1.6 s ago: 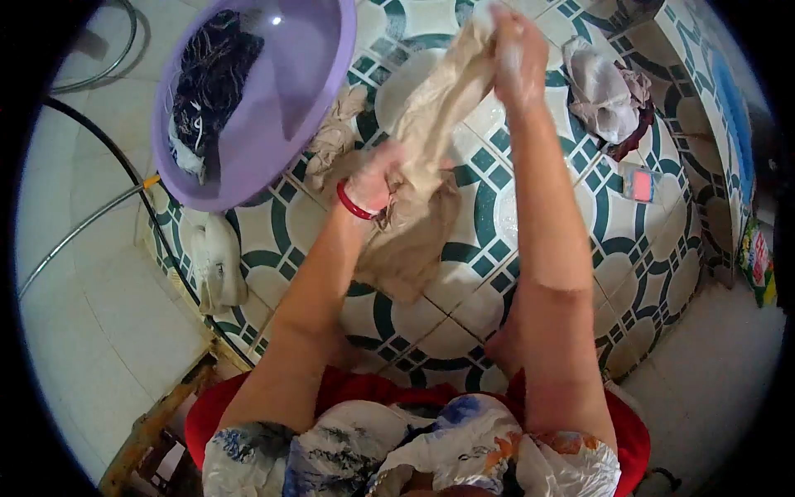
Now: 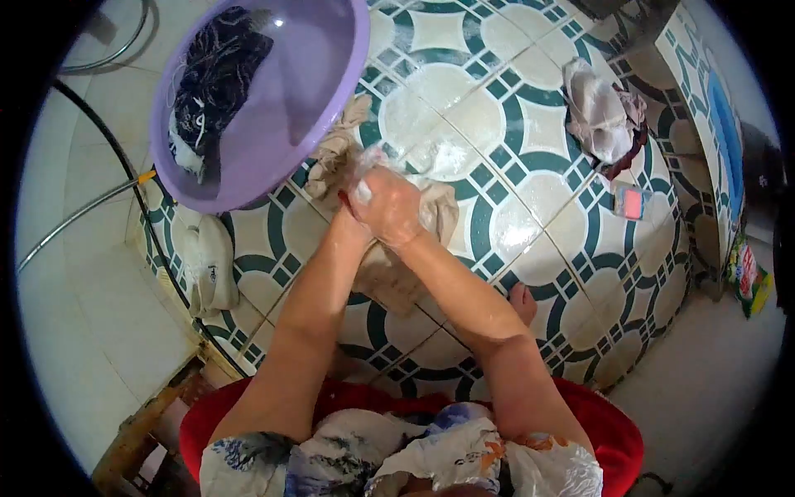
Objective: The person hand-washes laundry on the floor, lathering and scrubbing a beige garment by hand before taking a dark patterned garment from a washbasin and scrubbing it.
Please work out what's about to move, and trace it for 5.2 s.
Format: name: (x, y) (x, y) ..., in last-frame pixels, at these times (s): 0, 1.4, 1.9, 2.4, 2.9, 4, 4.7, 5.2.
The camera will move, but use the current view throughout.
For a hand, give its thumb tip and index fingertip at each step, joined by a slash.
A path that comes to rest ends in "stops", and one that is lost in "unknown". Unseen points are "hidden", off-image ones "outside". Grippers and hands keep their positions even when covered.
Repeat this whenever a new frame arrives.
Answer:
beige trousers: (407, 236) (401, 188) (412, 184) (420, 179) (397, 182) (419, 171) (412, 190) (379, 212)
left hand: (382, 178)/(389, 169) (450, 264)/(458, 226) (449, 263)/(460, 225) (448, 263)/(460, 225) (445, 255)/(464, 236) (371, 292)/(388, 273) (409, 239)/(401, 196) (432, 254)/(443, 225)
right hand: (362, 169)/(377, 166) (410, 201)/(416, 199) (454, 127)/(460, 131) (474, 93)/(481, 81) (437, 163)/(439, 157) (600, 18)/(592, 17) (537, 79)/(542, 72) (400, 173)/(410, 161)

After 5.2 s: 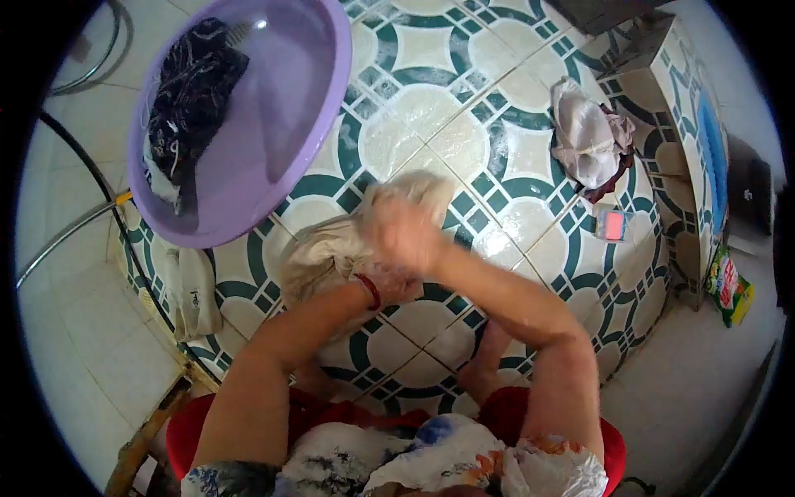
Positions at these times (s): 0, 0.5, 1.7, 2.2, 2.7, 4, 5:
beige trousers: (360, 242) (382, 226) (394, 220) (464, 184) (390, 245) (406, 216) (396, 225)
left hand: (413, 281)/(424, 253) (421, 271)/(429, 242) (429, 244)/(421, 217) (450, 239)/(496, 155) (394, 243)/(384, 210) (406, 221)/(400, 202) (401, 212)/(397, 201)
right hand: (382, 206)/(391, 192) (433, 163)/(436, 157) (481, 138)/(479, 147) (528, 139)/(511, 125) (399, 248)/(401, 229) (415, 201)/(422, 185) (410, 210)/(415, 204)

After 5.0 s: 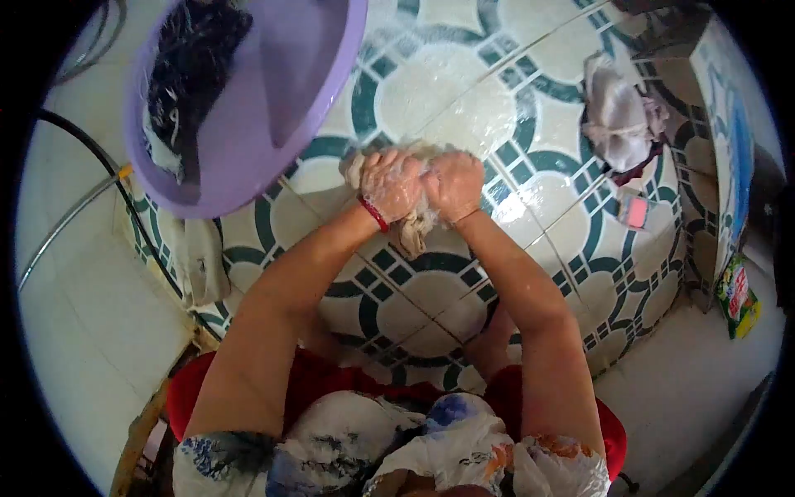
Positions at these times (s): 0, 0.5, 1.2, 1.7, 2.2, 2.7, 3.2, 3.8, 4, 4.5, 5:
beige trousers: (412, 193) (525, 97) (411, 159) (441, 109) (426, 198) (417, 195) (454, 156) (438, 189) (454, 170) (429, 182) (508, 129)
left hand: (419, 178)/(415, 167) (547, 161)/(530, 139) (414, 175)/(389, 138) (473, 153)/(461, 137) (422, 188)/(414, 166) (424, 198)/(412, 169) (443, 144)/(428, 127) (427, 150)/(419, 145) (449, 194)/(437, 176) (419, 171)/(414, 165) (470, 138)/(469, 119)
right hand: (428, 177)/(434, 170) (565, 122)/(537, 123) (423, 176)/(432, 157) (494, 69)/(485, 85) (432, 183)/(434, 169) (432, 198)/(436, 175) (469, 101)/(455, 99) (437, 144)/(447, 146) (466, 115)/(471, 114) (437, 174)/(449, 158) (499, 145)/(508, 116)

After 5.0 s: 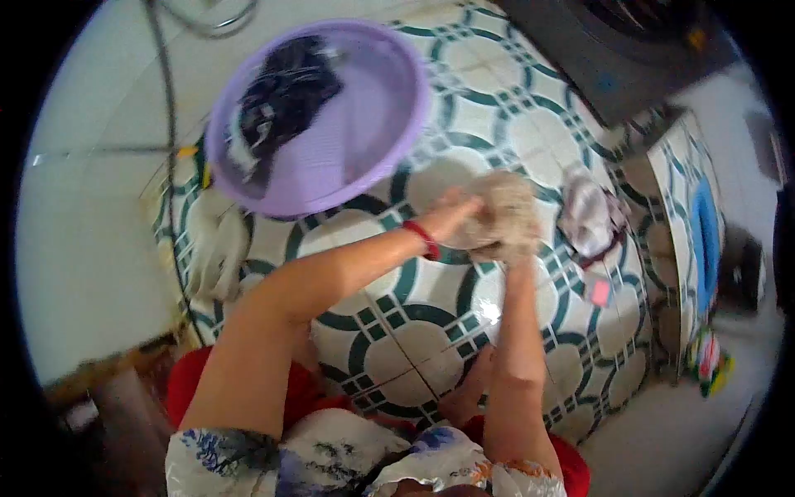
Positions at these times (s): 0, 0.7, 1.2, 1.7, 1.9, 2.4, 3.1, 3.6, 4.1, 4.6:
beige trousers: (499, 216) (583, 178) stops
dark patterned trousers: (288, 89) (288, 89) (285, 80) (293, 96) (289, 91) (305, 105) (310, 97) (292, 136) (288, 130) (297, 172)
left hand: (475, 202)/(475, 196) (296, 160)/(298, 131) (323, 105)/(326, 105) (309, 126)/(312, 106) (270, 138)/(278, 113) (231, 139)/(233, 126) (281, 168)/(284, 147) (275, 127)/(315, 134) (270, 123)/(296, 123) (286, 201)/(313, 180)
right hand: (491, 223)/(500, 203) (480, 164)/(485, 155) (324, 166)/(334, 161) (383, 94)/(386, 96) (328, 103)/(337, 73) (348, 89)/(353, 85) (360, 128)/(374, 119) (281, 148)/(280, 143) (241, 158)/(259, 153) (300, 143)/(310, 133)

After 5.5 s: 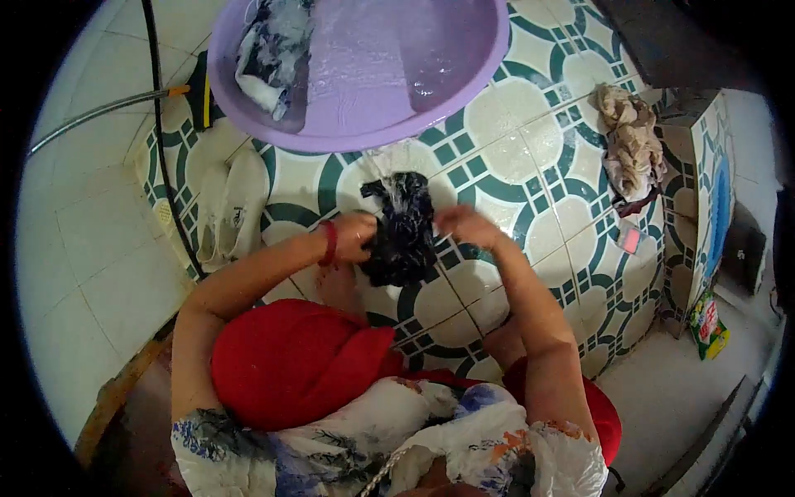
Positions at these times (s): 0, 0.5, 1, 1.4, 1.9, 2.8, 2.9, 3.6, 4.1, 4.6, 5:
dark patterned trousers: (400, 230) (394, 249) (395, 258) (430, 205) (472, 177) (475, 223) (477, 211) (474, 197) (470, 196) (508, 214) (479, 245)
left hand: (366, 254)/(367, 238) (388, 271)/(397, 239) (388, 232)/(387, 217) (394, 212)/(399, 185) (381, 262)/(390, 251) (376, 231)/(382, 211) (348, 231)/(361, 213) (404, 225)/(424, 193) (394, 211)/(387, 204) (409, 267)/(401, 259) (389, 320)/(394, 304)
right hand: (443, 226)/(440, 222) (395, 261)/(397, 237) (396, 225)/(403, 217) (485, 163)/(489, 164) (568, 231)/(568, 220) (564, 180)/(561, 174) (579, 156)/(574, 149) (513, 194)/(502, 179) (491, 186)/(481, 175) (570, 240)/(565, 235) (531, 261)/(519, 254)

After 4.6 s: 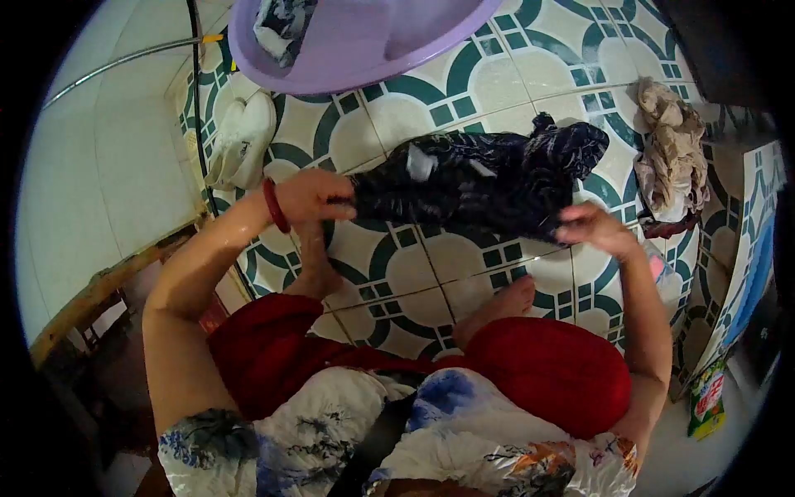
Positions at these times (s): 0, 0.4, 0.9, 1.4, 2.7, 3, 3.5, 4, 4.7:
dark patterned trousers: (478, 180) (456, 218) (437, 223) (448, 221) (459, 221) (462, 220) (448, 223) (487, 192) (501, 169)
left hand: (349, 211)/(348, 204) (347, 271)/(359, 258) (360, 267)/(368, 254) (402, 276)/(421, 260) (509, 172)/(521, 167) (500, 187)/(498, 180) (520, 151)/(523, 140) (446, 199)/(449, 175) (434, 229)/(446, 194)
right hand: (558, 234)/(558, 229) (516, 251)/(506, 240) (550, 215)/(558, 196) (608, 140)/(612, 140) (595, 123)/(597, 105) (654, 186)/(634, 158) (544, 173)/(540, 153) (655, 81)/(648, 83) (683, 149)/(676, 149)

